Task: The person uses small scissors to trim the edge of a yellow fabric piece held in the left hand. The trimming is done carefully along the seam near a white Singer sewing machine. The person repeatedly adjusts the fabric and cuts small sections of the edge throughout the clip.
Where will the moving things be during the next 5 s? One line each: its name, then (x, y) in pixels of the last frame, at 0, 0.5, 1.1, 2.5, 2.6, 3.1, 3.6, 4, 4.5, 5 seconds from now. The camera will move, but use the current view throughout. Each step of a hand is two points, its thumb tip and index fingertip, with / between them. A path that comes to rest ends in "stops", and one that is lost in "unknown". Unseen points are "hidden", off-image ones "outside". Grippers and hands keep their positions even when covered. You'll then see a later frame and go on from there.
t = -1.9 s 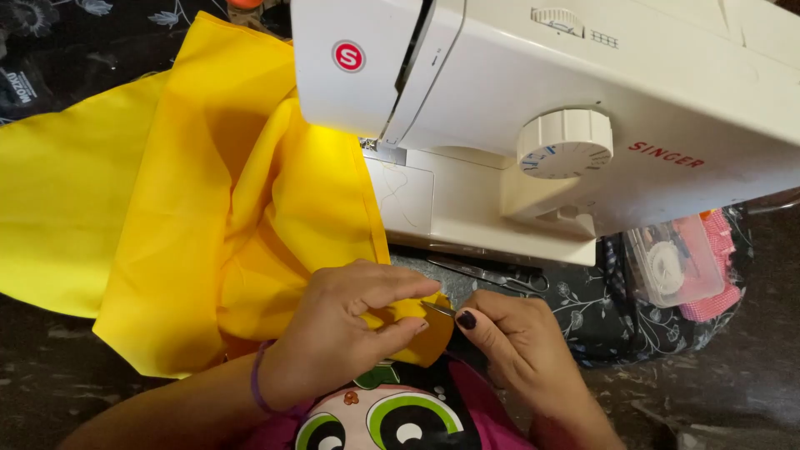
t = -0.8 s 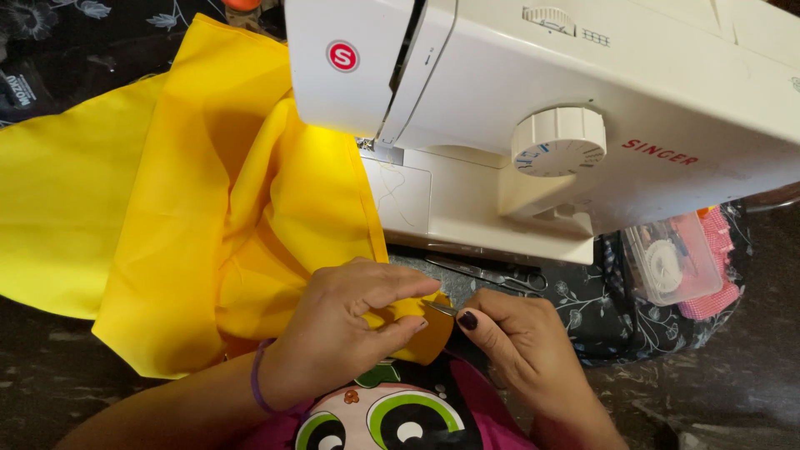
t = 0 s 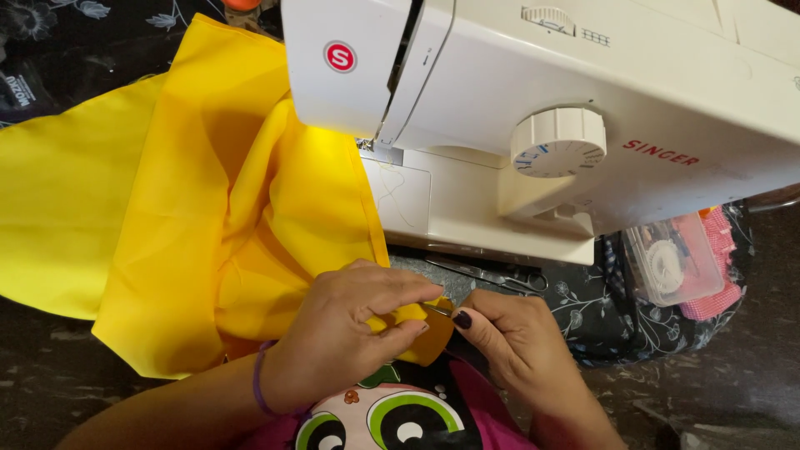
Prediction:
small yellow-handled thread snips: (451, 314) (453, 315) (458, 319) (452, 285) (453, 283) (463, 275) (458, 304) stops
left hand: (428, 321)/(442, 292) (425, 321)/(440, 292) (418, 323)/(437, 277) (418, 314)/(421, 248) (419, 314)/(421, 251) (420, 302)/(423, 287) (422, 299)/(426, 279) stops
right hand: (460, 312)/(491, 342) (461, 314)/(479, 345) (470, 319)/(474, 348) (425, 292)/(428, 299) (427, 292)/(429, 297) (455, 287)/(442, 278) (462, 305)/(458, 325) stops

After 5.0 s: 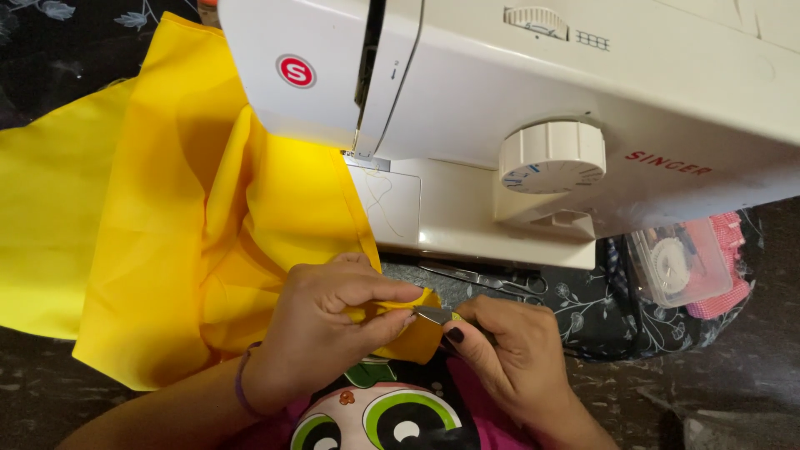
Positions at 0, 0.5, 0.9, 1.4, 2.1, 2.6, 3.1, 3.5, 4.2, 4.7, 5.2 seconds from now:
small yellow-handled thread snips: (451, 318) (452, 317) (452, 318) (450, 317) (450, 316) (449, 317) (452, 317) (448, 318) (455, 318) (491, 325) (488, 316)
left hand: (411, 309)/(419, 295) (414, 310)/(420, 295) (412, 309)/(420, 293) (412, 309)/(420, 295) (411, 308)/(420, 294) (412, 310)/(421, 296) (410, 308)/(421, 293) (409, 308)/(421, 295) (410, 308)/(422, 290) (415, 321)/(425, 281) (415, 307)/(396, 305)
right hand: (454, 324)/(452, 344) (453, 323)/(452, 340) (455, 324)/(454, 344) (451, 323)/(450, 338) (451, 322)/(447, 340) (448, 321)/(446, 341) (452, 324)/(451, 341) (447, 322)/(450, 341) (457, 323)/(457, 345) (429, 307)/(477, 327) (422, 303)/(465, 322)

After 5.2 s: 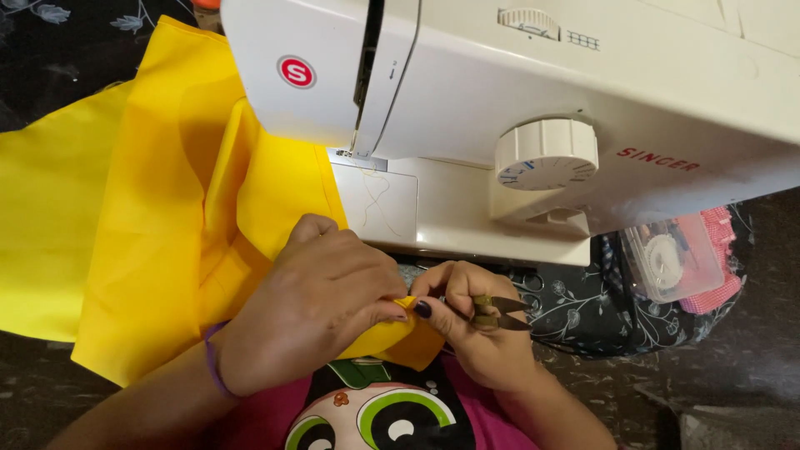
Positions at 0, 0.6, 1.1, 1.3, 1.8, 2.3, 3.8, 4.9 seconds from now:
golden yellow fabric: (225, 217) (227, 216) (229, 218) (231, 218) (231, 221) (230, 219) (260, 203) (254, 183)
small yellow-handled thread snips: (486, 312) (498, 286) (506, 316) (507, 319) (499, 295) (434, 323) (500, 272) (489, 307)
left hand: (415, 303)/(396, 302) (393, 286)/(396, 293) (416, 319)/(410, 302) (417, 318)/(396, 319) (411, 305)/(406, 316) (396, 290)/(399, 296) (457, 260)/(463, 261) (450, 288)/(470, 270)
right hand: (421, 300)/(464, 318) (431, 290)/(474, 298) (433, 300)/(478, 317) (435, 300)/(481, 321) (429, 291)/(471, 301) (435, 336)/(429, 323) (477, 270)/(464, 273) (483, 318)/(469, 300)

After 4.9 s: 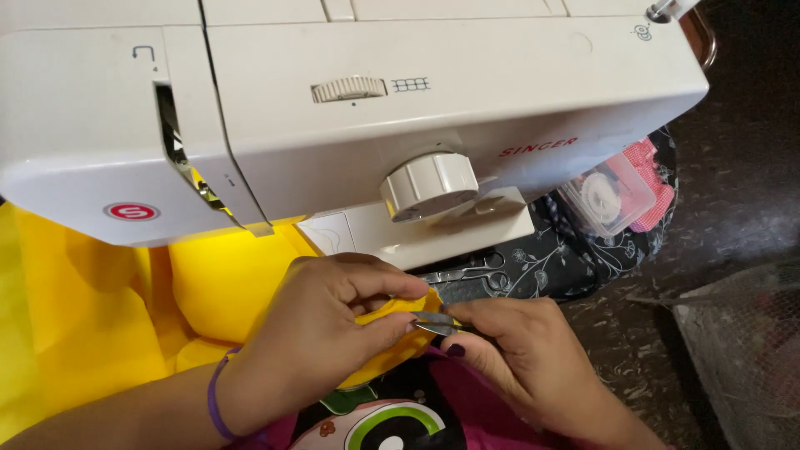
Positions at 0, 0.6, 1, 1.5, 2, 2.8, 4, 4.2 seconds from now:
left hand: (413, 319)/(427, 291) (418, 325)/(431, 302) (417, 328)/(433, 303) stops
right hand: (450, 342)/(435, 322) (454, 332)/(440, 335) (449, 331)/(440, 338) (454, 332)/(449, 340) (454, 330)/(449, 335) (445, 328)/(445, 344) (445, 329)/(440, 344) (445, 329)/(435, 342)

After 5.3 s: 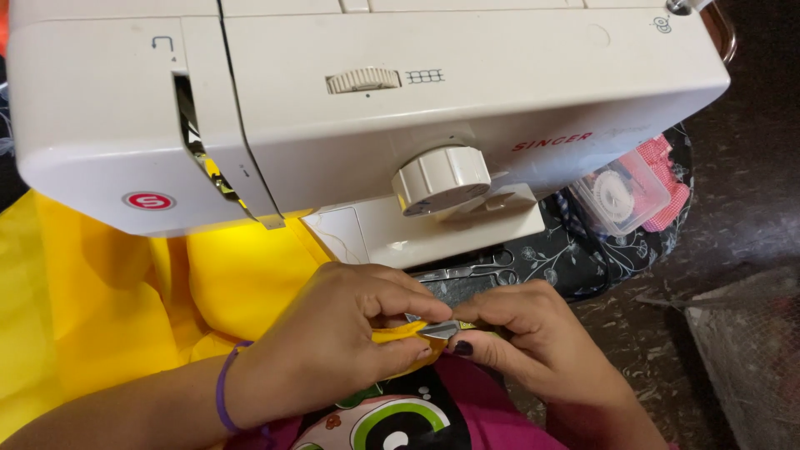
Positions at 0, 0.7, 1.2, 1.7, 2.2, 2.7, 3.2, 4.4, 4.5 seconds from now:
small yellow-handled thread snips: (460, 329) (460, 330) (457, 330) (453, 331) (488, 327) (485, 311) (471, 294) (466, 276) (466, 276)
left hand: (435, 349)/(448, 317) (429, 340)/(450, 316) (431, 342)/(453, 315) (438, 348)/(454, 315) (423, 342)/(452, 285) (415, 293)/(431, 299) (422, 305)/(408, 300) (416, 296)/(387, 306) (417, 304)/(402, 304)
right hand: (454, 339)/(438, 335) (455, 338)/(445, 338) (451, 338)/(441, 340) (448, 340)/(444, 343) (452, 363)/(469, 350) (460, 328)/(448, 306) (445, 302)/(432, 297) (437, 286)/(429, 286) (437, 288)/(431, 290)

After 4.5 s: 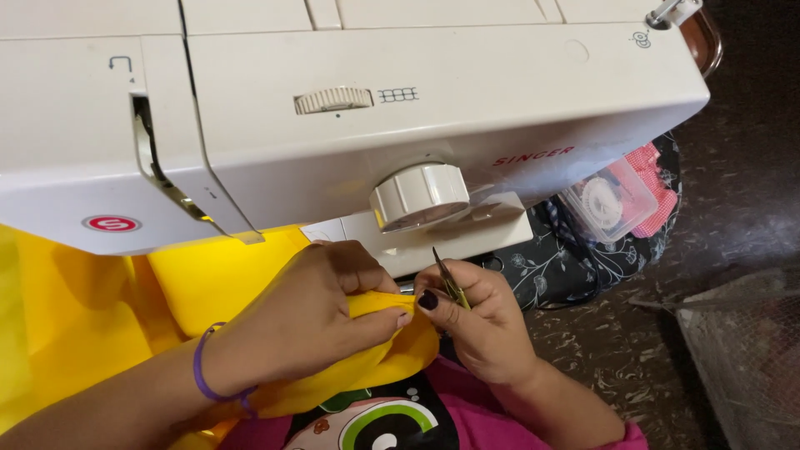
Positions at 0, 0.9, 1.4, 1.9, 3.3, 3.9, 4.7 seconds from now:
small yellow-handled thread snips: (452, 285) (445, 313) (443, 310) (443, 311) (438, 312) (470, 305) (454, 287)
right hand: (423, 298)/(418, 299) (448, 321)/(442, 330) (446, 320)/(441, 327) (446, 320)/(438, 330) (444, 312)/(448, 337) (436, 323)/(436, 308) (428, 299)/(420, 302)

